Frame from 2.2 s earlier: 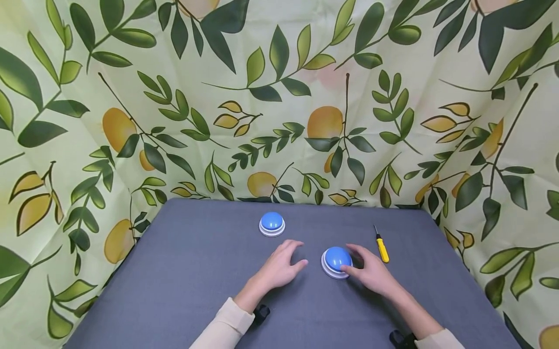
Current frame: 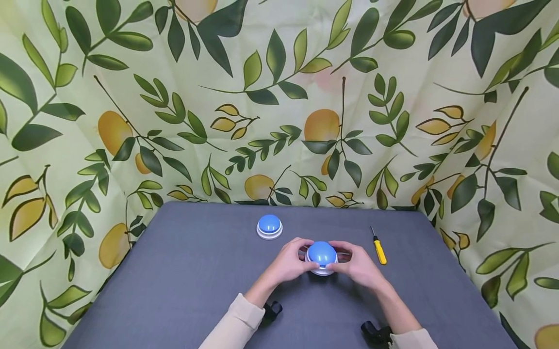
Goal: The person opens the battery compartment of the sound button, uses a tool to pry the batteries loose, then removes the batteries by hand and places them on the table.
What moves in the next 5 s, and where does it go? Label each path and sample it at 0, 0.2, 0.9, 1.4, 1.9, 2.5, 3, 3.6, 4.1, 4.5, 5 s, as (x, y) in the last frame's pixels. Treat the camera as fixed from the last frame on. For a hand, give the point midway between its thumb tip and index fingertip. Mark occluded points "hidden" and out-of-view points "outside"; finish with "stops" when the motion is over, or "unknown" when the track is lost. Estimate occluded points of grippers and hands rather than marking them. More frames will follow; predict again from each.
blue and white sound button: (321, 258) (317, 257) (302, 252) (297, 247) (300, 245) (298, 240) (296, 237) (297, 244) (299, 244) (302, 241) (302, 238)
left hand: (320, 257) (316, 257) (299, 252) (295, 250) (296, 247) (293, 241) (290, 237) (292, 241) (294, 239) (297, 236) (302, 240)
right hand: (331, 257) (326, 256) (310, 251) (307, 246) (311, 243) (310, 240) (310, 239) (308, 241) (311, 239) (315, 236) (316, 235)

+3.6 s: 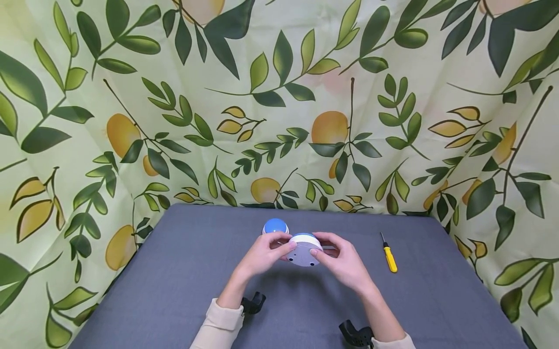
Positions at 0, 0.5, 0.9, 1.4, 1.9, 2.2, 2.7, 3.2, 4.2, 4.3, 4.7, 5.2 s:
left hand: (298, 246) (301, 244) (303, 241) (309, 246) (311, 248) (311, 250) (312, 250) (314, 251) (311, 250) (310, 250) stops

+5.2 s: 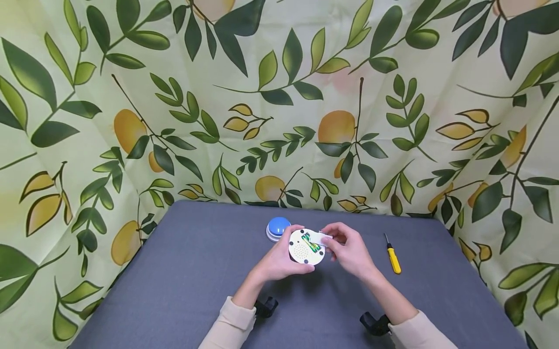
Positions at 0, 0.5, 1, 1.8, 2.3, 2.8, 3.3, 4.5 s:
white battery cover: (323, 238) (330, 232) (335, 226) (333, 231) stops
right hand: (326, 238) (337, 232) (343, 225) (341, 230) (339, 233) (343, 232) (356, 239) (398, 262)

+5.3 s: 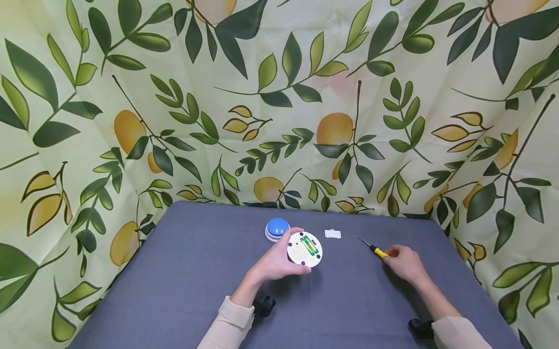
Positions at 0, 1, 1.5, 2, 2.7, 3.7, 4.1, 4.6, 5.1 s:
yellow-handled screwdriver: (378, 251) (363, 248) (362, 239) (359, 235) (349, 240) (346, 242) (343, 242) (343, 241) (347, 239)
right hand: (391, 260) (371, 245) (372, 234) (371, 229) (357, 232) (352, 238) (352, 241) (353, 239) (356, 237)

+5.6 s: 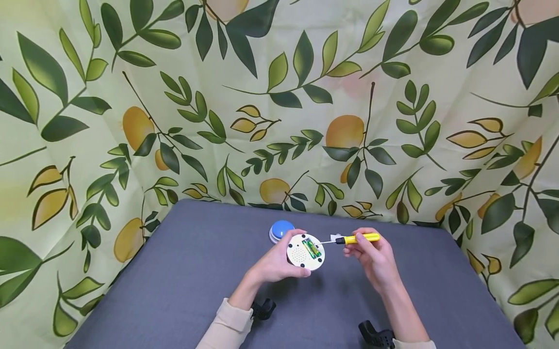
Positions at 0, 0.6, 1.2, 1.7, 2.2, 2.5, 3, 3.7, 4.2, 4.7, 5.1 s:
blue and white sound button: (306, 252) (308, 255) (310, 256) (310, 260) (310, 260) (311, 262) (312, 262) (307, 257) stops
yellow-handled screwdriver: (349, 239) (341, 238) (337, 231) (338, 232) (337, 234) (338, 234) (338, 234) (344, 239) (354, 250) (361, 259) (369, 262)
left hand: (311, 255) (314, 258) (314, 259) (315, 262) (315, 264) (318, 266) (317, 265) (313, 260) stops
right hand: (359, 238) (349, 237) (344, 229) (343, 228) (340, 229) (341, 228) (342, 228) (354, 236) (362, 250) (367, 260) (378, 264)

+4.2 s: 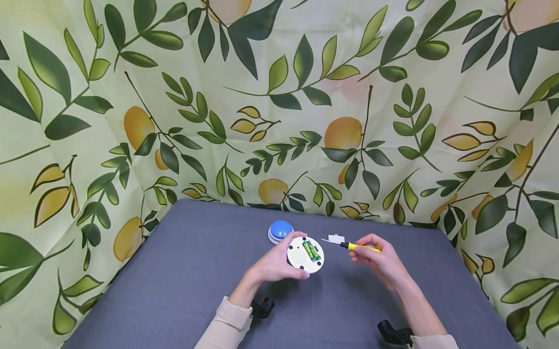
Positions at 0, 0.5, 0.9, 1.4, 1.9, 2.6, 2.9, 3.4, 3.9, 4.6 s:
yellow-handled screwdriver: (353, 247) (359, 256) (367, 259) (387, 258) (403, 254) (404, 257) (399, 249) (399, 249) (399, 249) hidden
right hand: (359, 249) (365, 259) (375, 263) (395, 261) (412, 259) (415, 264) (414, 265) (411, 257) (397, 249) (375, 245)

